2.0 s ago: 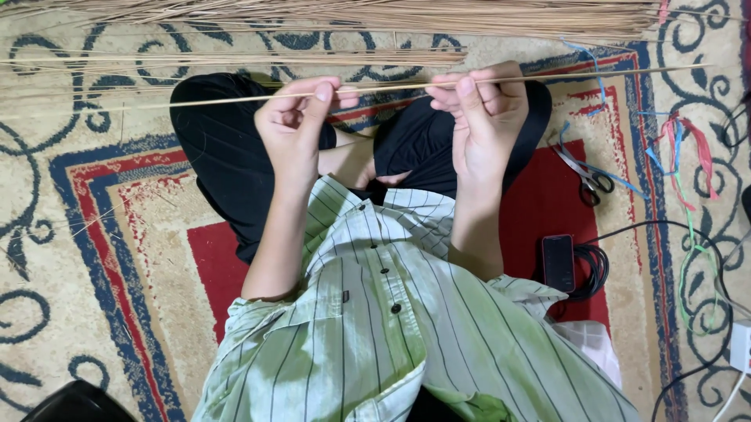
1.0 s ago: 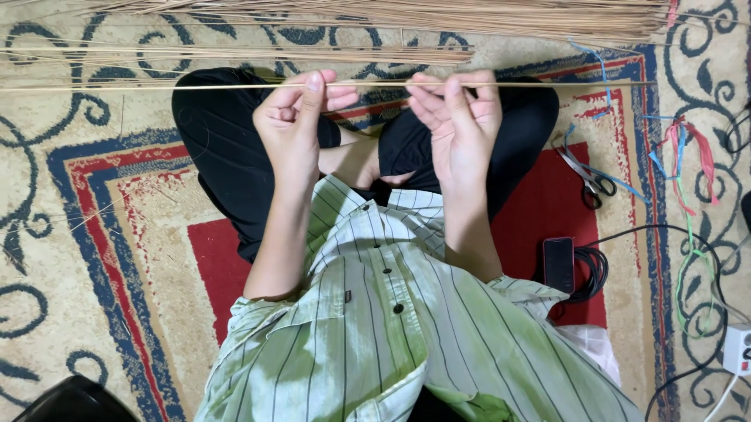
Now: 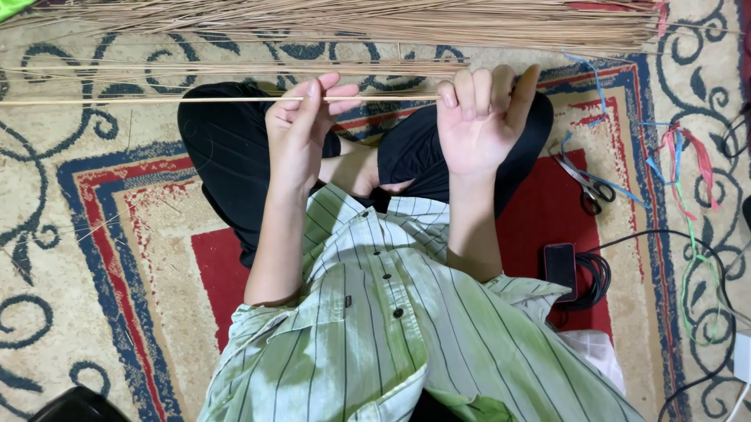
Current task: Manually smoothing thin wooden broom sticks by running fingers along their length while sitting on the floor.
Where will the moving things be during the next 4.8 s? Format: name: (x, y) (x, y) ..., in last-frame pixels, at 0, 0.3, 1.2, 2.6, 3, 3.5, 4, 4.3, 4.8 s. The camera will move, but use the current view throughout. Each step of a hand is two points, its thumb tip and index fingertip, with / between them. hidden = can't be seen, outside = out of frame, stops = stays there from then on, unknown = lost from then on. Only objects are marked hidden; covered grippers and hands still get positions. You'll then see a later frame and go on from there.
thin wooden broom stick: (246, 100) (243, 108) (249, 127) (243, 122) (244, 114) (248, 122) (275, 103) (281, 95) (340, 103)
left hand: (317, 87)/(339, 76) (277, 77)/(309, 109) (269, 90)/(291, 137) (264, 92)/(300, 125) (276, 86)/(305, 120) (288, 84)/(317, 115) (336, 97)/(355, 95) (277, 81)/(319, 78) (291, 86)/(336, 85)
right hand: (535, 74)/(499, 115) (525, 73)/(494, 120) (492, 85)/(487, 128) (500, 87)/(479, 101) (494, 84)/(477, 99) (494, 87)/(492, 94) (533, 85)/(523, 76) (523, 87)/(512, 82) (518, 95)/(486, 104)

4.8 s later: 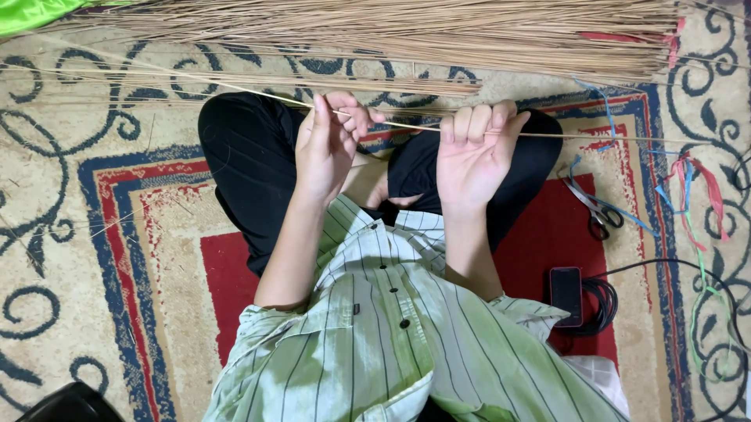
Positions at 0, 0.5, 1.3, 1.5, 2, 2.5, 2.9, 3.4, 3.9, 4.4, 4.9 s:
thin wooden broom stick: (358, 118) (352, 118) (363, 115) (358, 117) (371, 115) (383, 114) (409, 111) (423, 114) (437, 120) (476, 112) (510, 112)
left hand: (313, 100)/(355, 102) (320, 105)/(367, 95) (316, 99)/(348, 80) (320, 103)/(350, 77) (322, 104)/(351, 101) (330, 100)/(356, 103) (357, 108)/(377, 101) (331, 106)/(355, 100) (366, 116)/(386, 124) (354, 108)/(377, 106) (355, 110)/(377, 113)
right hand: (529, 120)/(498, 127) (545, 125)/(523, 122) (532, 112)/(513, 110) (460, 116)/(446, 125) (476, 119)/(463, 114) (499, 109)/(488, 107) (498, 106)/(498, 103) (494, 112)/(493, 112) (484, 111)/(479, 108) (495, 106)/(485, 103) (485, 108)/(474, 103)

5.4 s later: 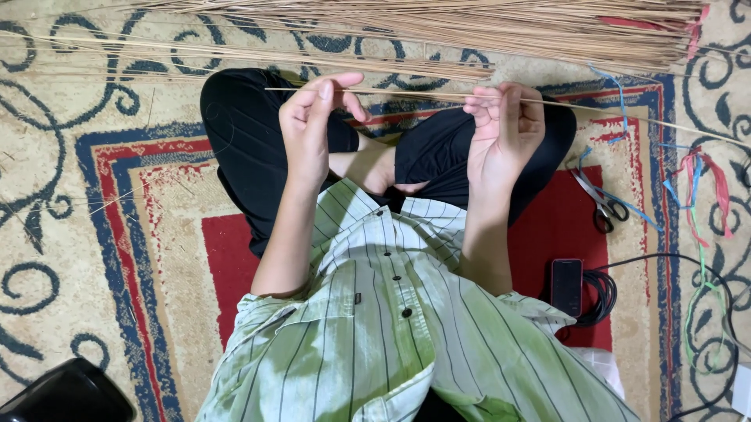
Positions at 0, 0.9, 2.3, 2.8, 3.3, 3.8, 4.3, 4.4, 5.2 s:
thin wooden broom stick: (510, 98) (483, 91) (398, 81) (394, 107) (351, 75) (330, 97) (287, 77) (284, 78) (254, 103)
left hand: (330, 84)/(360, 76) (270, 75)/(306, 73) (230, 65)/(261, 64) (366, 89)/(390, 105) (231, 62)/(264, 62) (387, 94)/(412, 108) (271, 67)/(293, 69) (265, 69)/(284, 69) (348, 101)/(368, 99)
right hand: (514, 93)/(503, 90) (543, 95)/(545, 84) (536, 85)/(539, 83) (467, 100)/(465, 95) (553, 88)/(540, 83) (474, 98)/(461, 97) (505, 92)/(491, 91) (502, 96)/(487, 94) (465, 112)/(452, 98)

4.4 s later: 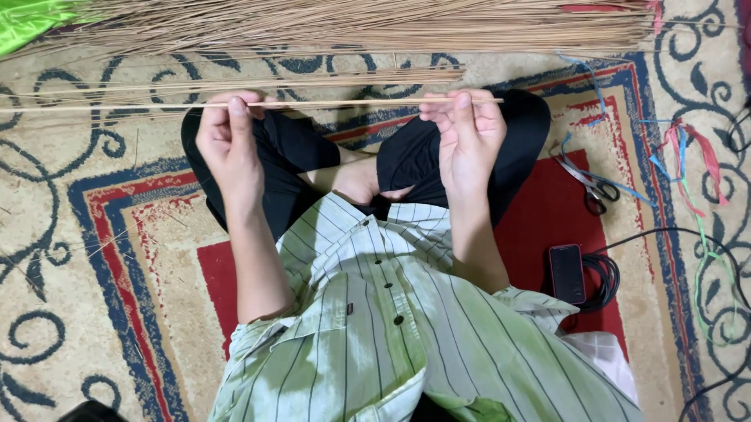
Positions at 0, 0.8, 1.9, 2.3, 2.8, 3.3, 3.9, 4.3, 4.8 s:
thin wooden broom stick: (252, 104) (225, 131) (248, 62) (258, 55) hidden hidden hidden hidden hidden
left hand: (233, 97)/(252, 96) (314, 119)/(334, 115) (254, 60)/(274, 59) (296, 50)/(292, 39) (329, 65)/(323, 69) (303, 79)/(297, 98) (326, 102)/(323, 99) (323, 104)/(324, 104) (324, 101)/(329, 95)
right hand: (466, 96)/(452, 95) (431, 116)/(417, 104) (473, 47)/(516, 27) (385, 61)/(361, 48) (391, 78)/(382, 74) (400, 82)/(397, 83) (398, 101)/(391, 94) stops

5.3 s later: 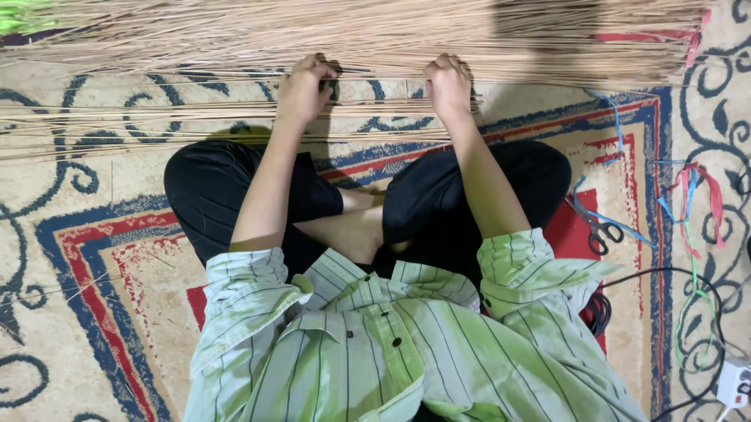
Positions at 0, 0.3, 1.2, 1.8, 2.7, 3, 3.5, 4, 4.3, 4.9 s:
thin wooden broom stick: hidden hidden (383, 71) (455, 182) (386, 218) (332, 218) (284, 237) (255, 240) (256, 241) (261, 243)
left hand: (328, 92)/(334, 79) (328, 91)/(336, 76) (334, 52)/(327, 54) (192, 186)/(67, 242) (226, 227)/(204, 196) (316, 216)/(306, 196) (370, 229)/(365, 209) (313, 233)/(305, 212) (305, 231)/(301, 212) (297, 225)/(292, 211)
right hand: (432, 83)/(427, 76) (427, 83)/(424, 78) (438, 67)/(438, 61) (594, 168)/(610, 150) (573, 220)/(573, 219) (522, 217)/(520, 210) (493, 230)/(488, 218) (506, 237)/(515, 215) (506, 240)/(511, 221) (511, 243)/(501, 228)

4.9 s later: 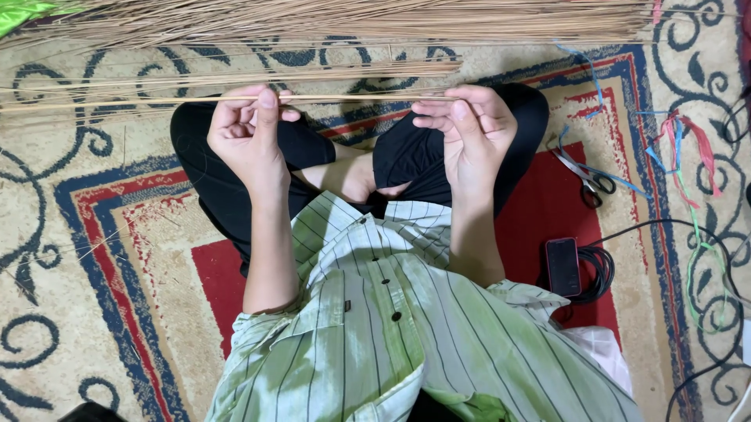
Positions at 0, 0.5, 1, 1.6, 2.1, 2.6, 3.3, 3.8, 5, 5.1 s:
thin wooden broom stick: (232, 98) (235, 102) (237, 100) (238, 101) (242, 103) (244, 107) (241, 108) (238, 105) (246, 109) (248, 112)
left hand: (266, 91)/(263, 85) (264, 95)/(261, 91) (272, 98)/(266, 92) (283, 98)/(274, 93) (284, 99)/(278, 98) (286, 103)/(281, 101) (290, 104)/(284, 103) (281, 100)/(276, 97) (302, 103)/(296, 98) (311, 106)/(304, 99)
right hand: (458, 101)/(450, 92) (451, 103)/(450, 93) (453, 107)/(455, 91) (454, 106)/(456, 87) (457, 107)/(456, 84) (462, 102)/(456, 91) (445, 105)/(442, 102) (462, 102)/(448, 85) (457, 99)/(463, 84) (451, 98)/(462, 84)

